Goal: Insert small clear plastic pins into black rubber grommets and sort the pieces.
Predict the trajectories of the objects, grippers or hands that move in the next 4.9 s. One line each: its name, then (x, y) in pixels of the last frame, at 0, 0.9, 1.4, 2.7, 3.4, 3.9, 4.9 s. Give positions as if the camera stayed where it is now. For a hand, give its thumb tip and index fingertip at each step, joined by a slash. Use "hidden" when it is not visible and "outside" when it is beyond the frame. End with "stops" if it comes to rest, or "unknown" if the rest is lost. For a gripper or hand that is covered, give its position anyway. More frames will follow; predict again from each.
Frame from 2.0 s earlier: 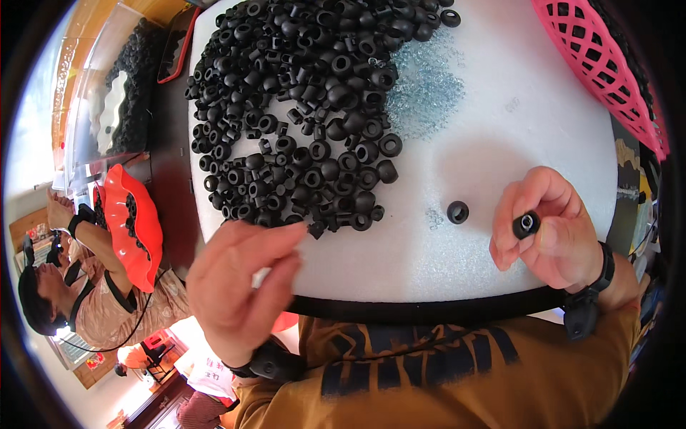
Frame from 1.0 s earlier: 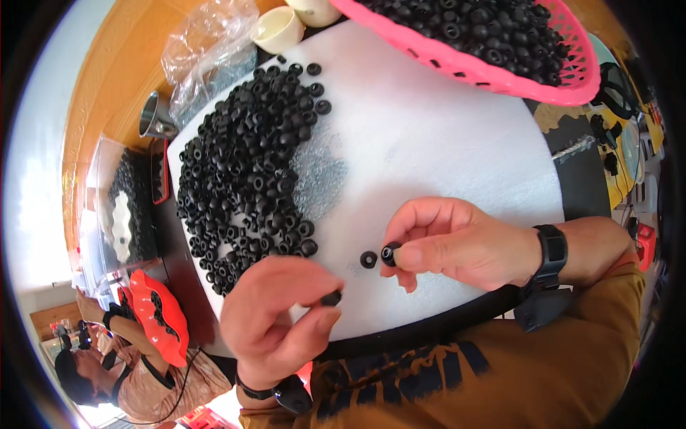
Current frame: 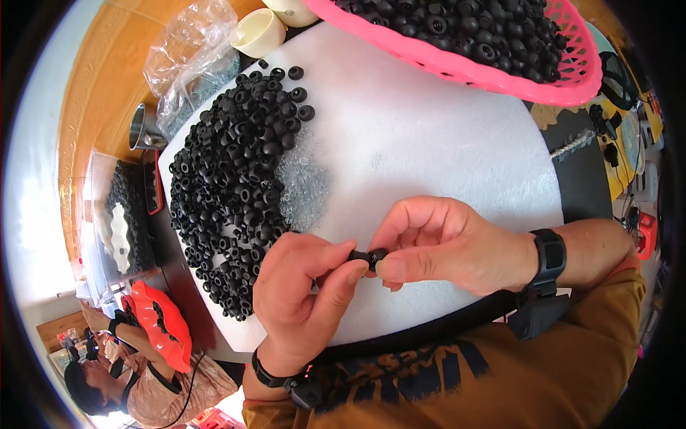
left hand: (362, 263)/(348, 245) (352, 268)/(355, 249) (373, 269)/(365, 246) (366, 275)/(360, 252) (366, 269)/(350, 253) (381, 266)/(356, 249) (383, 261)/(361, 250)
right hand: (393, 265)/(375, 255) (386, 278)/(385, 263) (386, 274)/(385, 266) (389, 285)/(383, 263) (381, 280)/(376, 275) (392, 257)/(370, 250) (391, 262)/(361, 263)

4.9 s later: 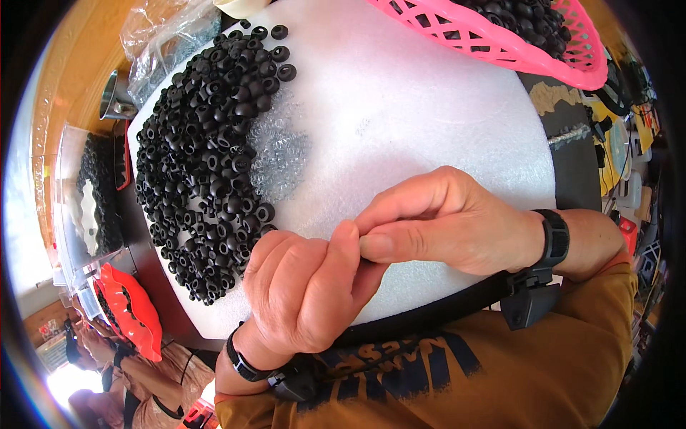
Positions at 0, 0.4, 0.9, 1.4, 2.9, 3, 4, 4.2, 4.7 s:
black round grommet: hidden hidden (331, 250) (331, 250) (331, 250) (331, 250) (377, 245) (388, 244) (362, 238)
left hand: (369, 242)/(346, 227) (370, 243)/(347, 235) (363, 253)/(350, 241) (378, 253)/(356, 217) unknown
right hand: (383, 242)/(346, 242) (383, 230)/(346, 253) (374, 260)/(355, 284) (390, 255)/(362, 289) (364, 293)/(343, 304) (365, 295)/(345, 307) (403, 217)/(378, 215) (396, 255)/(353, 221) (382, 250)/(354, 225)

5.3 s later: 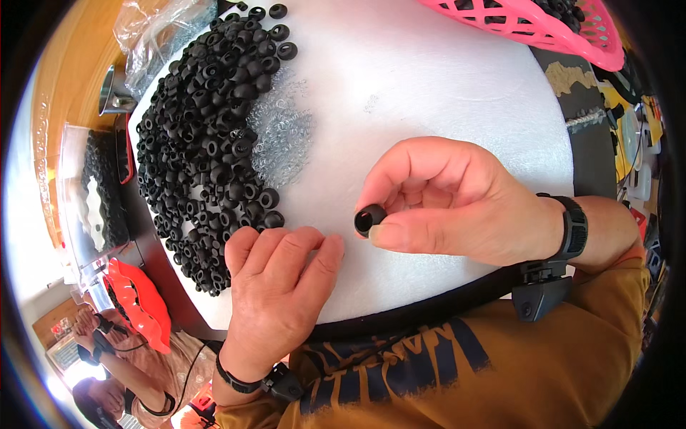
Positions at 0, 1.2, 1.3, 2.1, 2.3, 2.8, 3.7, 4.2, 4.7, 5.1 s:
left hand: (318, 267)/(333, 238) (321, 164)/(303, 143) (312, 157)/(294, 136) (289, 151)/(289, 140) (284, 147)/(287, 133) (278, 147)/(275, 134) (278, 160)/(271, 133) (287, 152)/(272, 139) (271, 151)/(270, 161) (289, 154)/(262, 161)
right hand: (391, 245)/(365, 211) (300, 175)/(284, 176) (291, 166)/(278, 174) (280, 156)/(278, 173) (270, 148)/(268, 165) (252, 145)/(247, 159) (266, 155)/(266, 173) (292, 151)/(279, 156) (284, 148)/(269, 144) (285, 146)/(269, 142)

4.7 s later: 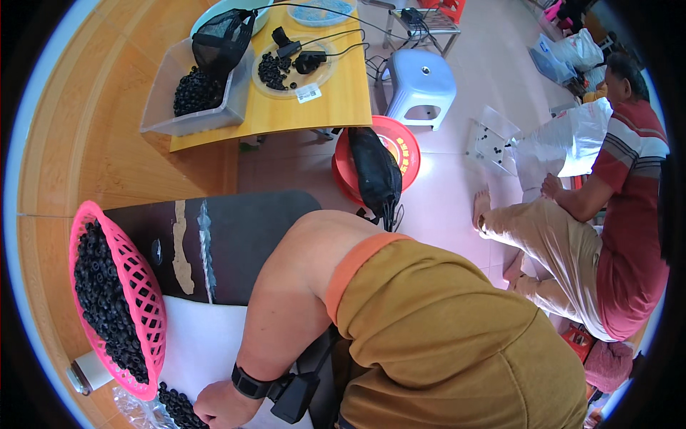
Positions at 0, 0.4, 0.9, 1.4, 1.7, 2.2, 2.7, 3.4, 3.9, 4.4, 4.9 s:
black round grommet: hidden hidden hidden hidden hidden (238, 428) (238, 428) outside (231, 423) (235, 424) outside
small silvery spring: hidden hidden hidden hidden hidden outside outside outside (228, 422) (233, 423) outside
left hand: outside (223, 420)/(225, 426) (222, 418)/(218, 421) outside outside outside outside/(235, 428) outside outside outside outside
right hand: (217, 423)/(217, 422) (217, 421)/(218, 421) (219, 422)/(220, 422) outside/(232, 428) outside outside/(242, 426) outside/(244, 428) outside (231, 427)/(230, 419) (236, 427)/(233, 420) outside

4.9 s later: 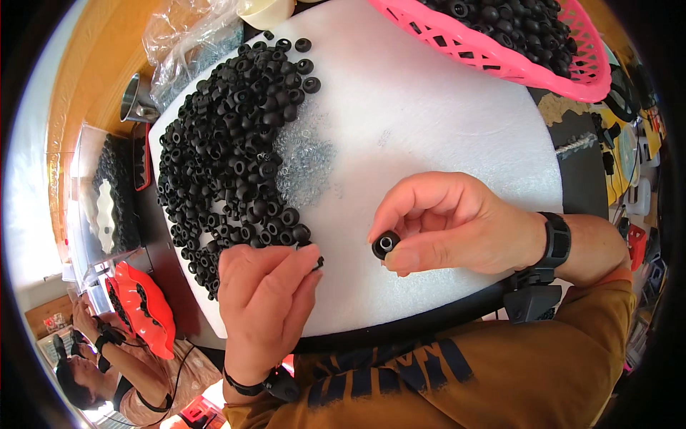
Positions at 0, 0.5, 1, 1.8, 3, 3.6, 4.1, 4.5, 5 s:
black round grommet: (386, 245) (379, 263) (377, 264) (378, 258) (384, 261) (382, 265) (378, 263) (380, 262) (380, 258)
small black plug: (318, 262) (367, 270) (367, 267) (368, 260) hidden hidden (368, 258) (370, 262) hidden
left hand: (308, 274)/(311, 252) (352, 273)/(373, 242) (352, 267)/(373, 242) (350, 265)/(363, 238) (368, 270)/(378, 239) (373, 260)/(378, 241) (374, 267)/(367, 237) (358, 268)/(367, 239) (354, 265)/(367, 243)
right hand: (401, 262)/(376, 241) (389, 280)/(376, 263) (387, 282)/(377, 265) (388, 271)/(375, 265) (395, 256)/(384, 264) (393, 255)/(382, 264) (396, 261)/(376, 278) (395, 269)/(370, 274) (391, 278)/(380, 262)

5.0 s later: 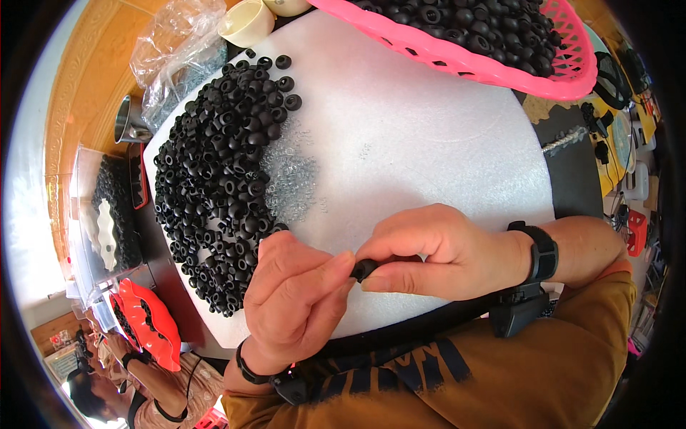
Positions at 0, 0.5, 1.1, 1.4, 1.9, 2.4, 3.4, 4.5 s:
left hand: (343, 276)/(350, 256) (366, 274)/(354, 256) (351, 280)/(350, 262) (350, 277)/(351, 247) (346, 277)/(353, 258) (367, 267)/(351, 255) (361, 273)/(353, 255) (352, 273)/(353, 249)
right hand: (375, 288)/(366, 272) (375, 279)/(355, 289) (376, 282)/(358, 284) (377, 286)/(369, 270) (375, 287)/(370, 274) (374, 282)/(363, 284) (374, 280)/(370, 292) (373, 278)/(371, 275)

